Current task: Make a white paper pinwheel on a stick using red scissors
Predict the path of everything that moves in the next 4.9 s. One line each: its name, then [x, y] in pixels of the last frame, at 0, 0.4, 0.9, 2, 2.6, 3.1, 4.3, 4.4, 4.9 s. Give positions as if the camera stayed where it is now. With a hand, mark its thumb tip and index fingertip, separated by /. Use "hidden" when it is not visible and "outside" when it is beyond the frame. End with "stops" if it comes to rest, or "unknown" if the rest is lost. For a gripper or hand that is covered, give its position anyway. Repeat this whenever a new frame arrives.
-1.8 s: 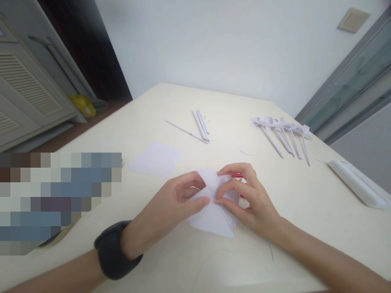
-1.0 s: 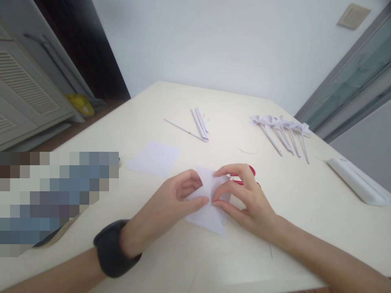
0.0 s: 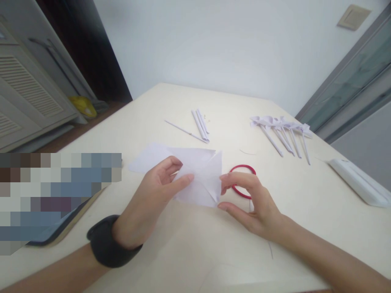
white paper pinwheel sheet: [197, 177] [196, 176] [196, 176] [201, 184] [202, 183] [206, 194] [208, 202] stops
left hand: [195, 175]/[197, 162] [195, 172]/[196, 162] [193, 175]/[193, 168] [199, 179]/[197, 177] [200, 178]/[197, 174] [206, 190]/[202, 185] [207, 200]/[213, 195] [206, 201]/[213, 196] [210, 203]/[214, 196]
right hand: [223, 208]/[222, 181] [224, 197]/[217, 191] [229, 192]/[220, 194] [231, 208]/[218, 212] [227, 205]/[221, 206] [220, 204]/[217, 207] [220, 201]/[220, 199] stops

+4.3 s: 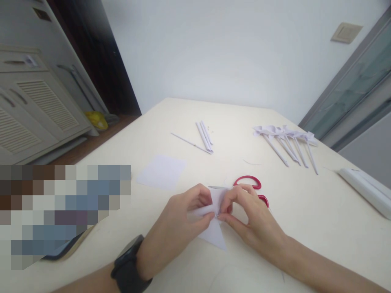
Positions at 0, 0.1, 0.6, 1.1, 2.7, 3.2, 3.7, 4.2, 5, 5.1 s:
white paper pinwheel sheet: [214, 216] [214, 216] [215, 217] [214, 214] [218, 205] [219, 205] [219, 207] [219, 215] [219, 219] [218, 219]
left hand: [212, 214]/[219, 209] [212, 214]/[219, 210] [216, 217]/[220, 210] [212, 215]/[218, 209] [175, 184]/[176, 159] [171, 173]/[167, 150] [206, 192]/[218, 201] [222, 217]/[222, 216] [219, 219]/[216, 219] [219, 220]/[218, 217]
right hand: [225, 215]/[225, 213] [225, 214]/[225, 213] [227, 215]/[226, 213] [224, 217]/[224, 200] [233, 208]/[228, 193] [233, 209]/[228, 194] [228, 210]/[228, 193] [226, 219]/[225, 197] [225, 224]/[224, 198] [225, 225]/[224, 199]

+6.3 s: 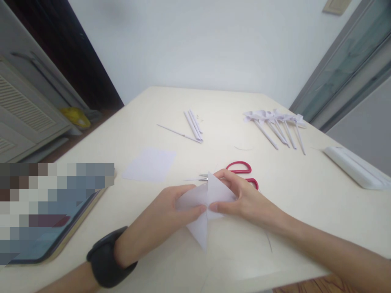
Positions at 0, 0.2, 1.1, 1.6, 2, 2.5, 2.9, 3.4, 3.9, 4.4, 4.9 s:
white paper pinwheel sheet: [206, 204] [206, 204] [206, 207] [207, 208] [206, 203] [205, 203] [206, 205] [201, 195] [203, 197] [203, 198] [204, 207]
left hand: [207, 205]/[210, 208] [205, 203]/[210, 206] [204, 207]/[209, 212] [204, 208]/[208, 212] [208, 204]/[209, 207] [205, 205]/[209, 207] [204, 207]/[205, 214] [202, 196]/[199, 202] [204, 198]/[203, 203] [204, 200]/[201, 205] [203, 209]/[206, 213]
right hand: [213, 208]/[212, 187] [213, 208]/[212, 186] [213, 210]/[212, 191] [214, 210]/[213, 193] [213, 207]/[213, 191] [213, 205]/[211, 189] [212, 206]/[212, 192] [215, 199]/[214, 192] [214, 202]/[216, 204] [214, 201]/[215, 205] [215, 199]/[213, 188]

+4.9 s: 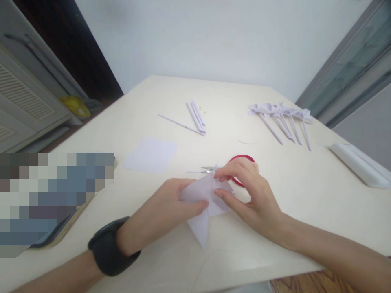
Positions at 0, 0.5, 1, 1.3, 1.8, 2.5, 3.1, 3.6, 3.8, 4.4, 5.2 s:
white paper pinwheel sheet: [206, 199] [207, 208] [206, 190] [206, 191] [204, 193] [204, 195] [205, 195] [206, 194] [206, 194] [206, 182] [204, 179]
left hand: [205, 201]/[208, 205] [206, 208]/[207, 213] [190, 191]/[197, 188] [190, 193]/[198, 190] [199, 194]/[198, 201] [207, 195]/[210, 199] [210, 195]/[212, 200] [212, 195]/[216, 193] [211, 194]/[213, 197] [204, 187]/[203, 190] [202, 183]/[200, 188]
right hand: [218, 191]/[216, 180] [223, 192]/[218, 196] [223, 180]/[222, 196] [218, 191]/[221, 202] [215, 189]/[219, 196] [214, 191]/[215, 191] [215, 191]/[216, 191] [216, 190]/[217, 190] [216, 191]/[217, 192] [233, 166]/[230, 176] [233, 170]/[231, 176]

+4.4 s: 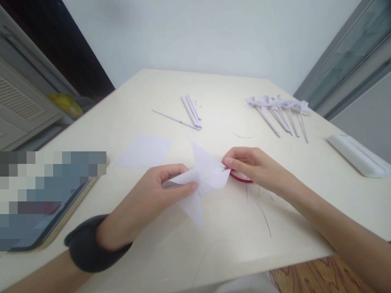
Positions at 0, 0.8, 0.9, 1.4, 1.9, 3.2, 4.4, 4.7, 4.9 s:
white paper pinwheel sheet: [200, 177] [199, 175] [198, 174] [199, 180] [201, 202] [206, 204] [202, 200] stops
left hand: [198, 183]/[198, 185] [196, 179]/[195, 184] [195, 177]/[195, 181] [199, 182]/[197, 188] [201, 196]/[206, 201] [207, 203]/[215, 200] [205, 199]/[206, 206] [205, 197]/[206, 204] [205, 196]/[206, 204]
right hand: [228, 160]/[226, 170] [229, 164]/[227, 171] [229, 163]/[227, 169] [226, 171]/[227, 174] [217, 202]/[210, 172] [233, 192]/[235, 194] [210, 197]/[213, 195] [210, 195]/[213, 193] [208, 194]/[212, 192]

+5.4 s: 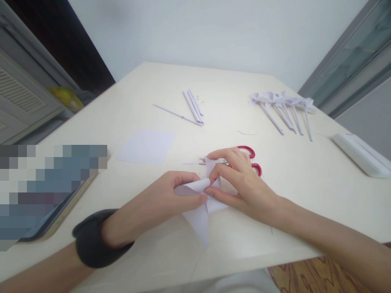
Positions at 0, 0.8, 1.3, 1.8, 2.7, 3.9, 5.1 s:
white paper pinwheel sheet: [202, 194] [203, 187] [210, 172] [213, 167] [214, 169] [209, 183] [206, 177]
left hand: [208, 193]/[208, 199] [205, 192]/[205, 198] [203, 177]/[207, 169] [194, 166]/[193, 166] [207, 181]/[208, 179] [227, 197]/[222, 187] [214, 175]/[220, 171]
right hand: [209, 191]/[214, 188] [212, 193]/[211, 186] [219, 173]/[214, 171] [224, 166]/[219, 165] [221, 169]/[218, 167] [212, 189]/[210, 189] [213, 178]/[204, 168]

